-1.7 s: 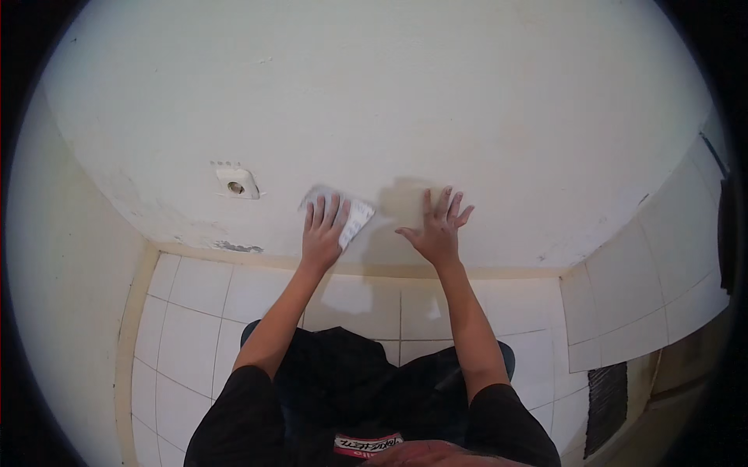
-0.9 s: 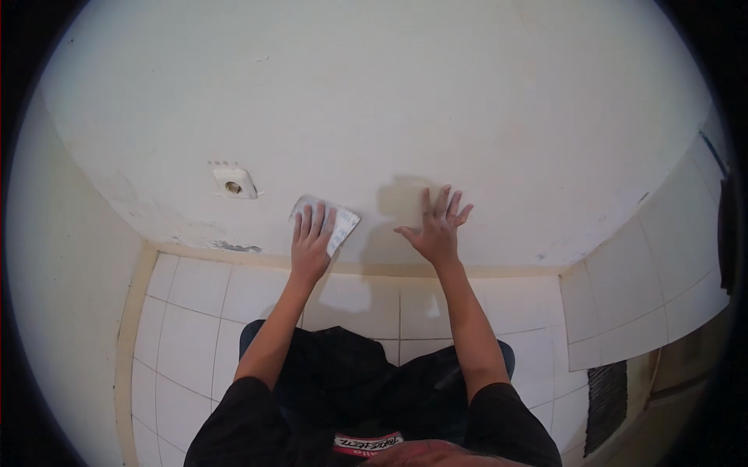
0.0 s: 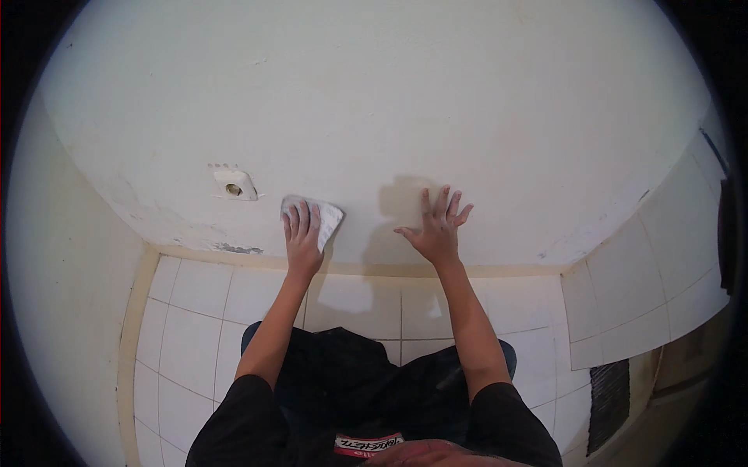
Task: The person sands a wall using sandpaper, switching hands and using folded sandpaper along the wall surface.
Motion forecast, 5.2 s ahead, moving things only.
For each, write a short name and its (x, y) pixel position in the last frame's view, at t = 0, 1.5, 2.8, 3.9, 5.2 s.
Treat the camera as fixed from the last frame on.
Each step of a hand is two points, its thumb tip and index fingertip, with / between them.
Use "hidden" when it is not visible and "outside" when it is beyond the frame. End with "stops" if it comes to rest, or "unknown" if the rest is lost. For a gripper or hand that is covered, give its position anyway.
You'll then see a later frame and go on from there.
folded sandpaper sheet: (313, 219) (325, 212) (319, 226) (325, 175) (315, 226)
left hand: (320, 234)/(317, 206) (335, 227)/(328, 199) (325, 237)/(321, 211) (329, 202)/(324, 159) (321, 241)/(315, 212)

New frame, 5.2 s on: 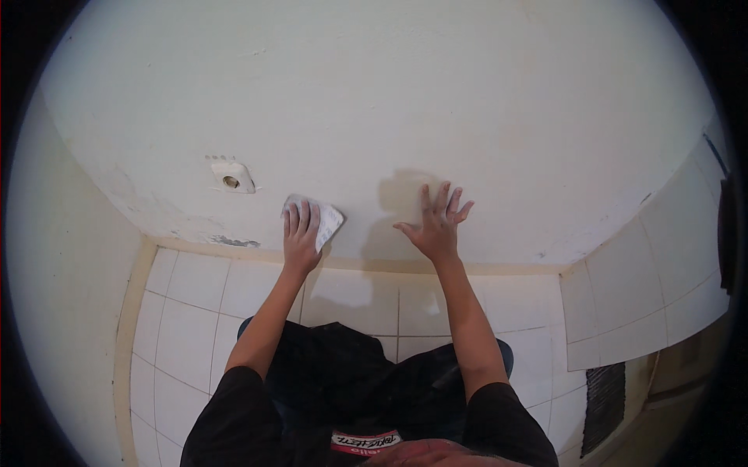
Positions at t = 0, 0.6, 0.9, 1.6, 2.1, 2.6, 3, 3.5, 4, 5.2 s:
folded sandpaper sheet: (313, 219) (340, 238) (360, 247) (465, 179) (469, 192) (388, 219) (503, 184) (427, 202) (391, 218) (475, 190)
left hand: (319, 235)/(314, 206) (340, 256)/(343, 230) (353, 255)/(361, 243) (335, 225)/(324, 195) (329, 227)/(315, 199) (329, 228)/(316, 200) unknown

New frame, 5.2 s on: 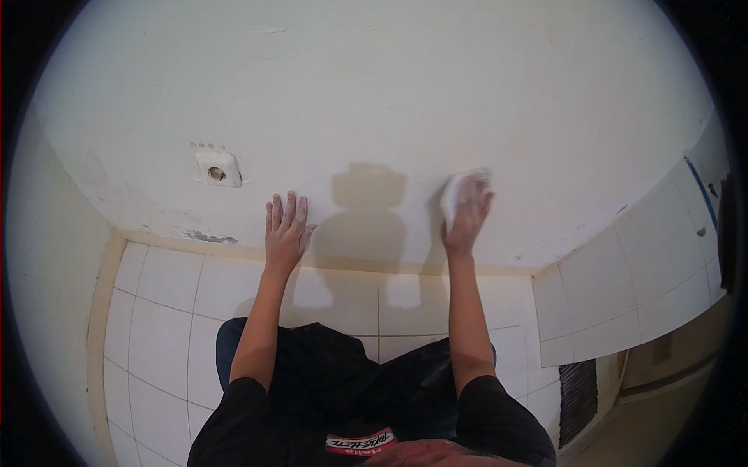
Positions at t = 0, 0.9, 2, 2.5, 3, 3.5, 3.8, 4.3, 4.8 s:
folded sandpaper sheet: (465, 195) (493, 189) (464, 191) (451, 198) (376, 220) (516, 187) (425, 201) (470, 196) (427, 203)
right hand: (448, 205)/(452, 181) (473, 200)/(482, 176) (448, 205)/(462, 179) (450, 204)/(454, 181) (387, 225)/(379, 202) (492, 199)/(516, 180) (415, 214)/(421, 187) (457, 204)/(473, 181) (413, 216)/(425, 190)

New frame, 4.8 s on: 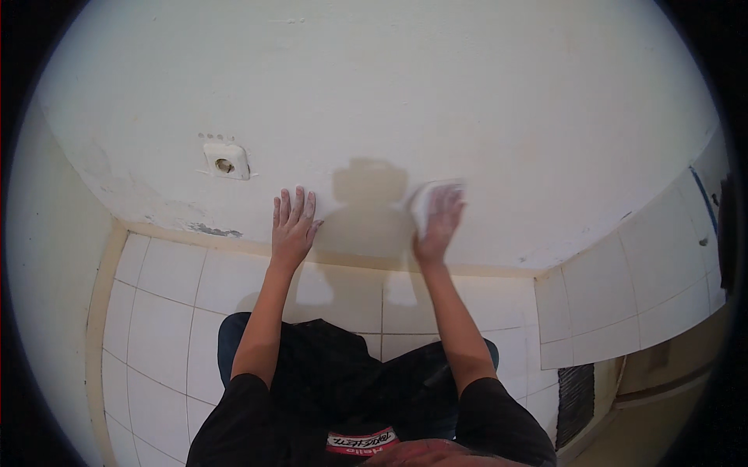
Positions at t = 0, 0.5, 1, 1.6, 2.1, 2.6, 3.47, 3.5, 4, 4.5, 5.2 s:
folded sandpaper sheet: (437, 202) (451, 201) (459, 196) (459, 196) (438, 198) (500, 195) (421, 208) (434, 203) (485, 199) (382, 226) (421, 208)
right hand: (422, 215)/(435, 189) (444, 211)/(456, 183) (438, 209)/(457, 187) (447, 207)/(450, 184) (429, 213)/(432, 187) (473, 208)/(491, 182) (417, 222)/(412, 199) (427, 216)/(428, 191) (469, 215)/(492, 190) (390, 238)/(376, 217) (410, 222)/(415, 194)

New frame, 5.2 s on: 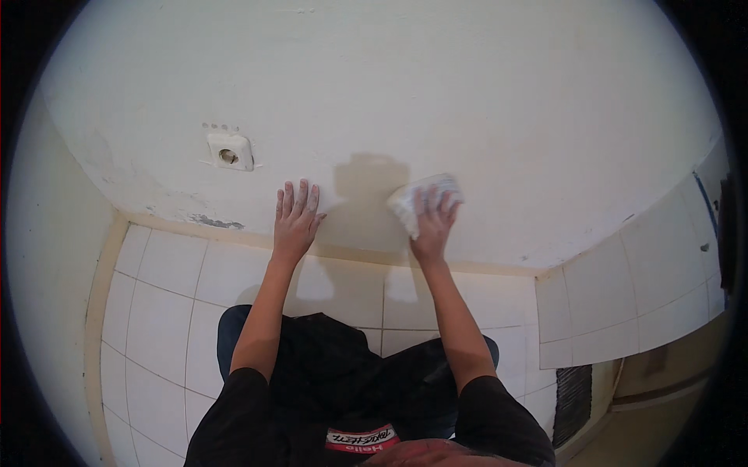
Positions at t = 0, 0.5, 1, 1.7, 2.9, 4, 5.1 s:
folded sandpaper sheet: (424, 203) (431, 200) (436, 198) (486, 191) (496, 192) (502, 190) (425, 203)
right hand: (413, 217)/(419, 189) (425, 214)/(429, 189) (422, 214)/(436, 187) (465, 201)/(488, 177) (478, 201)/(502, 180) (482, 203)/(508, 179) (423, 219)/(425, 192)

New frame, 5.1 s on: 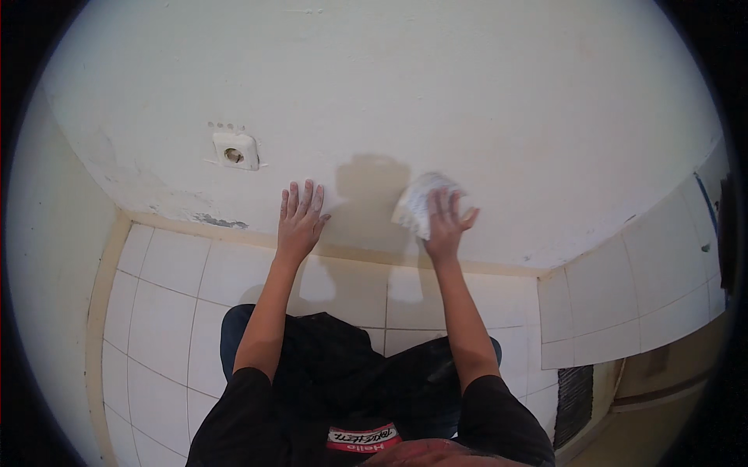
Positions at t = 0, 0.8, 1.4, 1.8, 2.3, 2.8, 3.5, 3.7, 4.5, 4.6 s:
folded sandpaper sheet: (429, 203) (387, 217) (465, 195) (462, 192) (358, 225) (286, 195) (289, 196) (319, 189) (316, 204) (335, 216)
right hand: (427, 219)/(429, 192) (395, 233)/(388, 208) (465, 206)/(474, 181) (451, 206)/(471, 181) (374, 245)/(358, 224) (431, 208)/(431, 191) (421, 219)/(451, 201) (416, 220)/(450, 201) (411, 222)/(452, 201) unknown

